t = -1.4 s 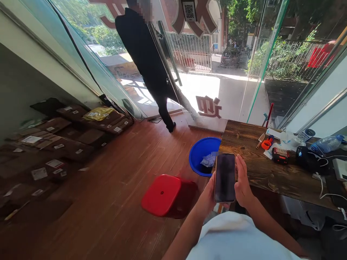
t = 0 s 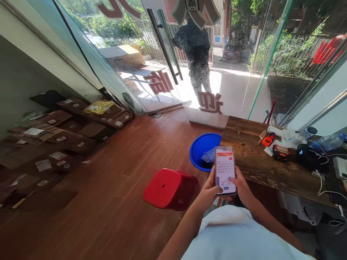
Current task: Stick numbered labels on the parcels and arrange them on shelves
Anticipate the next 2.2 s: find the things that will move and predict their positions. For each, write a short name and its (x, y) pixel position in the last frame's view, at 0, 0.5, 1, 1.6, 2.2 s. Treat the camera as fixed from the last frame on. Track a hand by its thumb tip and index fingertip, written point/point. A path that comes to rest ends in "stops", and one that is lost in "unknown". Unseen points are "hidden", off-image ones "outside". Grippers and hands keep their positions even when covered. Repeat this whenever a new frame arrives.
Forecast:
right hand: (229, 177)/(226, 164) (224, 188)/(226, 166) (227, 175)/(226, 168) (242, 180)/(240, 162) (238, 185)/(238, 163)

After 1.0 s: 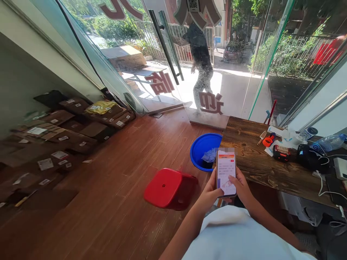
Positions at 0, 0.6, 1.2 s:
right hand: (228, 174)/(226, 168) (242, 179)/(240, 161) (238, 184)/(238, 163)

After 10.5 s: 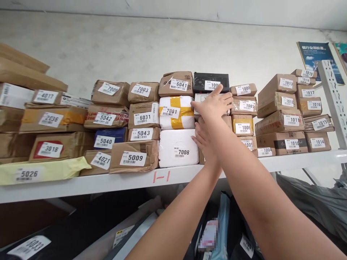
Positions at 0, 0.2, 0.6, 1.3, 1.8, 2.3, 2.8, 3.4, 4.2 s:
white box labeled 1002: (209, 103) (210, 103) (213, 99) (216, 98) (214, 100) (217, 101) stops
black parcel labeled 1003: (211, 82) (212, 83) (216, 78) stops
small brown box labeled 1005: (247, 144) (247, 144) hidden hidden hidden (241, 142) (243, 142) (243, 140) (243, 138)
small brown box labeled 1007: (244, 106) (244, 106) (244, 106) (244, 106) (244, 106) (244, 106) (244, 106) (259, 112) (246, 105)
flat brown box labeled 1008: (243, 90) (243, 90) (243, 90) (243, 90) (243, 90) (243, 90) (243, 90) (263, 97) (247, 88)
right hand: (193, 105)/(219, 89) (194, 100)/(218, 86) (200, 96)/(223, 83) (206, 93)/(227, 83) (200, 97)/(223, 88) (234, 142)/(253, 125) (240, 139)/(255, 120) (240, 141)/(249, 123) (239, 136)/(246, 120)

